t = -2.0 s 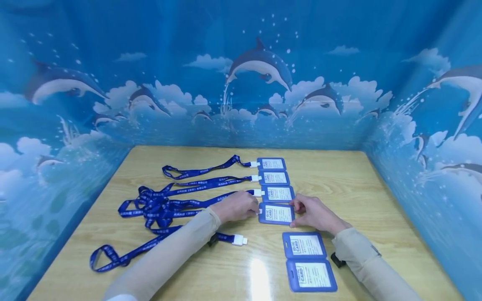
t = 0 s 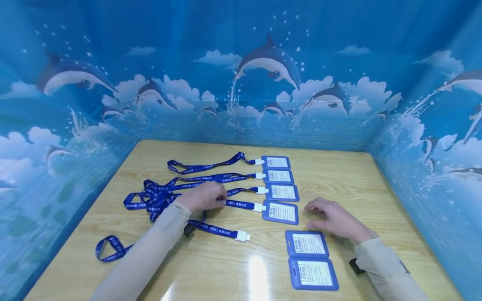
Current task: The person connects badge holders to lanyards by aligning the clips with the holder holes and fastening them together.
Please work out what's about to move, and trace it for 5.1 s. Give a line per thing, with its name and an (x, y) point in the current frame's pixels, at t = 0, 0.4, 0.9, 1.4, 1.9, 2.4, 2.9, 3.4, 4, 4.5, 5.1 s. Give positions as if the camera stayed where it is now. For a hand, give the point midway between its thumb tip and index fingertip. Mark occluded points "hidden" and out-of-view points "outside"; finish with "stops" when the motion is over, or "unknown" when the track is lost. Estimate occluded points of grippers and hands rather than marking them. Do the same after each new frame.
blue badge holder: (307, 243) (307, 244) (300, 241) (294, 236) (291, 234) (289, 233) (286, 232) (283, 231) stops
blue lanyard with white clip: (160, 211) (162, 210) (161, 210) (162, 210) (164, 209) (165, 209) (168, 210) (172, 213) (178, 212) stops
left hand: (224, 207) (224, 207) (220, 209) (229, 207) (232, 207) (232, 208) (238, 214) (247, 222) (254, 229) (258, 230) (260, 230)
right hand: (305, 218) (314, 238) (309, 240) (302, 237) (300, 235) (298, 235) (295, 235) (292, 234) stops

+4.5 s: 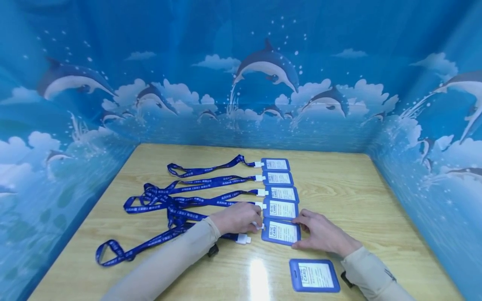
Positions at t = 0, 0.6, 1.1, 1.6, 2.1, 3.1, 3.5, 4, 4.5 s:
blue badge holder: (314, 275) (314, 275) (314, 275) (314, 275) (314, 275) (311, 270) (302, 267) (298, 264) (296, 263)
blue lanyard with white clip: (165, 237) (165, 237) (165, 237) (165, 237) (164, 237) (165, 237) (166, 237) (171, 237) (176, 238)
left hand: (259, 232) (260, 232) (261, 232) (256, 217) (247, 240) (244, 244) (245, 246) (250, 248) (254, 250)
right hand: (290, 235) (290, 234) (289, 234) (290, 234) (297, 235) (313, 273) (305, 270) (301, 268) (300, 266)

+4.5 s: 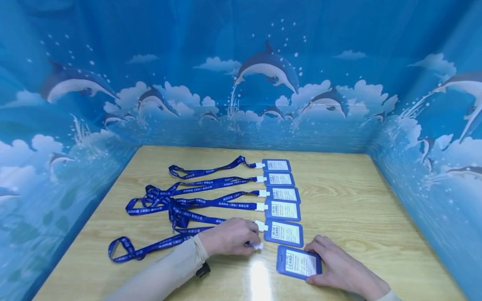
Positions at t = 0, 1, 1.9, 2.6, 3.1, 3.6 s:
blue badge holder: (299, 263) (297, 262) (292, 259) (289, 257) stops
left hand: (257, 250) (262, 255) (261, 257) (263, 255) stops
right hand: (302, 266) (301, 265) (296, 262) (293, 260) stops

